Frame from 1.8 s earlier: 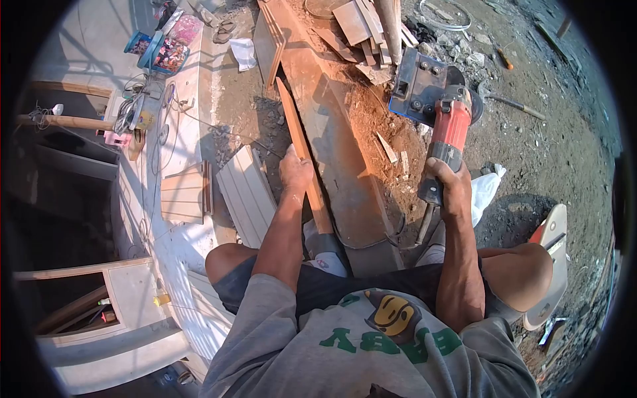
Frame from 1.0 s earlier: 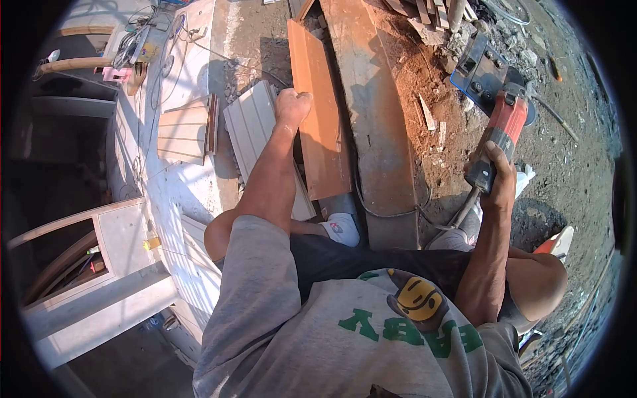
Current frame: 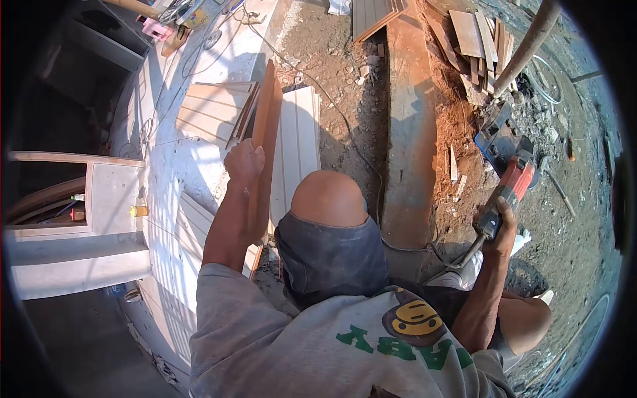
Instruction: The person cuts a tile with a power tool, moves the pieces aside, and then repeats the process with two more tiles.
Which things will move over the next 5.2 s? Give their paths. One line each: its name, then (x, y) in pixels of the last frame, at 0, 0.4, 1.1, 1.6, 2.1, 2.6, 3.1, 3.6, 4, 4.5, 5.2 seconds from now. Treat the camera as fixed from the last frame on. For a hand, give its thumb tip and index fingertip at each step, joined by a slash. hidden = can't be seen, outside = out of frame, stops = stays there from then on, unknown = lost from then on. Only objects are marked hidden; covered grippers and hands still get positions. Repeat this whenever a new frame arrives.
red angle grinder with guide plate: (515, 179) (517, 189) (499, 180) (487, 172) (480, 163) (478, 160) (473, 155) (497, 176) (512, 206) (511, 192) (484, 151)
beige striped tile: (263, 149) (288, 149) (291, 159) (285, 152) (289, 143) stops
beige striped tile: (212, 112) (212, 112) (212, 112) (212, 112) (209, 113) (215, 112) (221, 122) (281, 112) (399, 116) (412, 123) (430, 133)
left hand: (260, 148)/(252, 146) (305, 164)/(295, 142) (322, 155)/(304, 137) (315, 125)/(301, 116) (216, 143)/(219, 152) (221, 136)/(223, 148) (211, 142)/(223, 148) (253, 134)/(266, 139) (359, 122)/(369, 135) (374, 134)/(373, 146) (350, 80)/(340, 89)
right hand: (501, 200)/(495, 198) (506, 209)/(497, 209) (489, 206)/(482, 208) (480, 195)/(473, 199) (478, 187)/(470, 189) (474, 185)/(468, 188) (470, 181)/(462, 185) (486, 203)/(478, 203) (499, 234)/(487, 233) (498, 222)/(489, 220) (464, 183)/(467, 178)

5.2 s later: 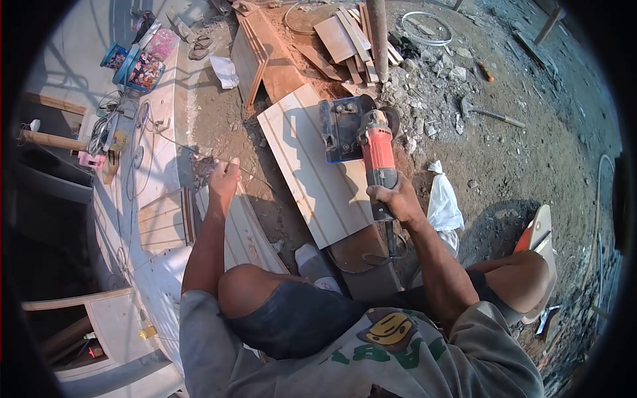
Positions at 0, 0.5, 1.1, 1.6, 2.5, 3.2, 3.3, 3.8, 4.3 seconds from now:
red angle grinder with guide plate: (377, 149) (380, 147) (349, 92) (322, 65) (319, 63) (329, 65) (331, 63) (331, 66) hidden
beige striped tile: (318, 167) (318, 165) (329, 157) (328, 153) (328, 151) (325, 144) (326, 144) (325, 141) (321, 141)
left hand: (239, 159)/(238, 169) (295, 171)/(290, 182) (303, 166)/(296, 174) (303, 167)/(293, 172) (304, 164)/(296, 168) (307, 161)/(297, 174) (308, 159)/(298, 174) (305, 160)/(297, 171) (306, 163)/(294, 175)
right hand: (372, 191)/(377, 183) (375, 188)/(380, 178) (348, 126)/(361, 118) (325, 92)/(332, 89) (322, 84)/(326, 86) (325, 87)/(337, 86) stops

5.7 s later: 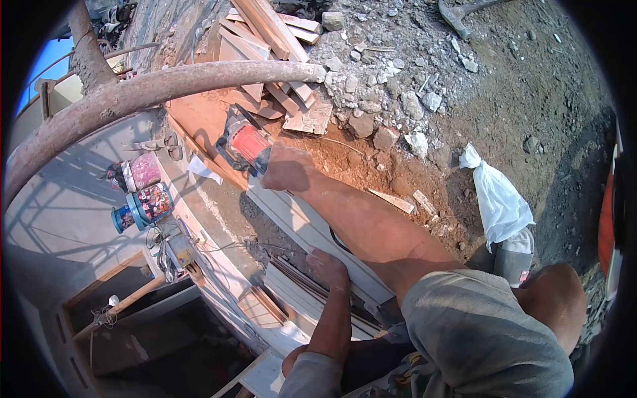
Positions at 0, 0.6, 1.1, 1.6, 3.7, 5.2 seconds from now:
red angle grinder with guide plate: (249, 142) (255, 149) (253, 148) (256, 150) (276, 166) (287, 175)
left hand: (315, 246)/(316, 251) (330, 247)/(311, 253) (318, 247)/(315, 253) (313, 248)/(314, 255) (316, 242)/(304, 242) (313, 244)/(319, 251)
right hand: (271, 179)/(278, 160) (276, 189)/(286, 166) (274, 185)/(282, 167) (278, 188)/(285, 174) (299, 207)/(302, 186) (315, 217)/(314, 199)

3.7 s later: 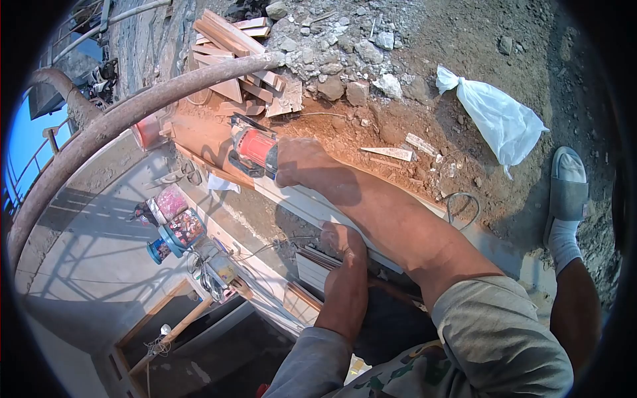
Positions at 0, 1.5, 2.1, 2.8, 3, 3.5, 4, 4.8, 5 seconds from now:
red angle grinder with guide plate: (256, 147) (266, 152) (271, 154) (281, 158) (282, 158) (283, 159) (282, 157) (257, 147) (253, 145)
right hand: (286, 178)/(287, 160) (302, 183)/(301, 168) (306, 187)/(307, 170) (318, 193)/(319, 171) (319, 193)/(320, 170) (323, 195)/(323, 165) (318, 197)/(323, 164) (290, 179)/(295, 162) (285, 177)/(292, 163)

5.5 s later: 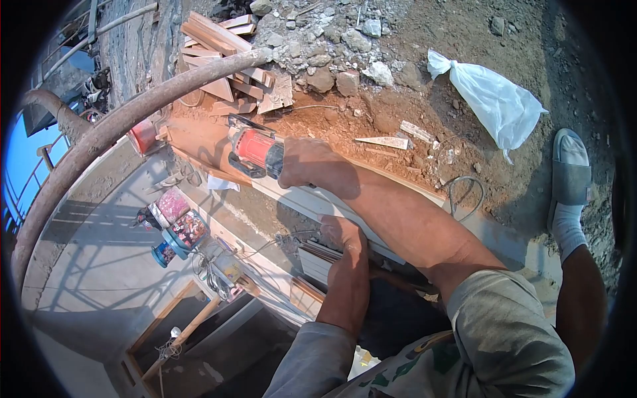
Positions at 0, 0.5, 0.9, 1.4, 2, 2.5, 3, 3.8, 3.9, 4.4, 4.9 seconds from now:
red angle grinder with guide plate: (255, 148) (264, 152) (267, 154) (277, 157) (285, 160) (288, 162) (293, 163) (300, 166) (302, 166) (309, 167) (313, 170)
right hand: (289, 180)/(294, 163) (300, 186)/(305, 169) (306, 191)/(313, 165) (318, 194)/(323, 167) (328, 201)/(333, 169) (331, 201)/(337, 169) (337, 203)/(343, 173) (344, 206)/(350, 174) (346, 207)/(351, 175) (354, 211)/(359, 180) (358, 211)/(364, 179)

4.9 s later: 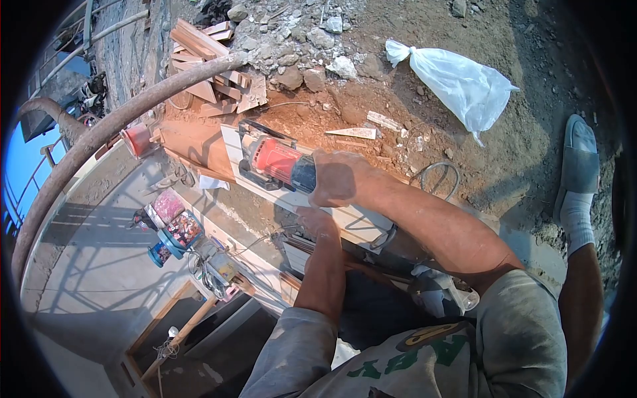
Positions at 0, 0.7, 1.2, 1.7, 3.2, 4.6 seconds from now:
red angle grinder with guide plate: (276, 160) (282, 163) (291, 166) (295, 168) (311, 173) (327, 179)
right hand: (319, 197)/(327, 167) (324, 201)/(334, 169) (335, 205)/(342, 171) (341, 208)/(350, 177) (358, 216)/(364, 178) (374, 223)/(380, 185)

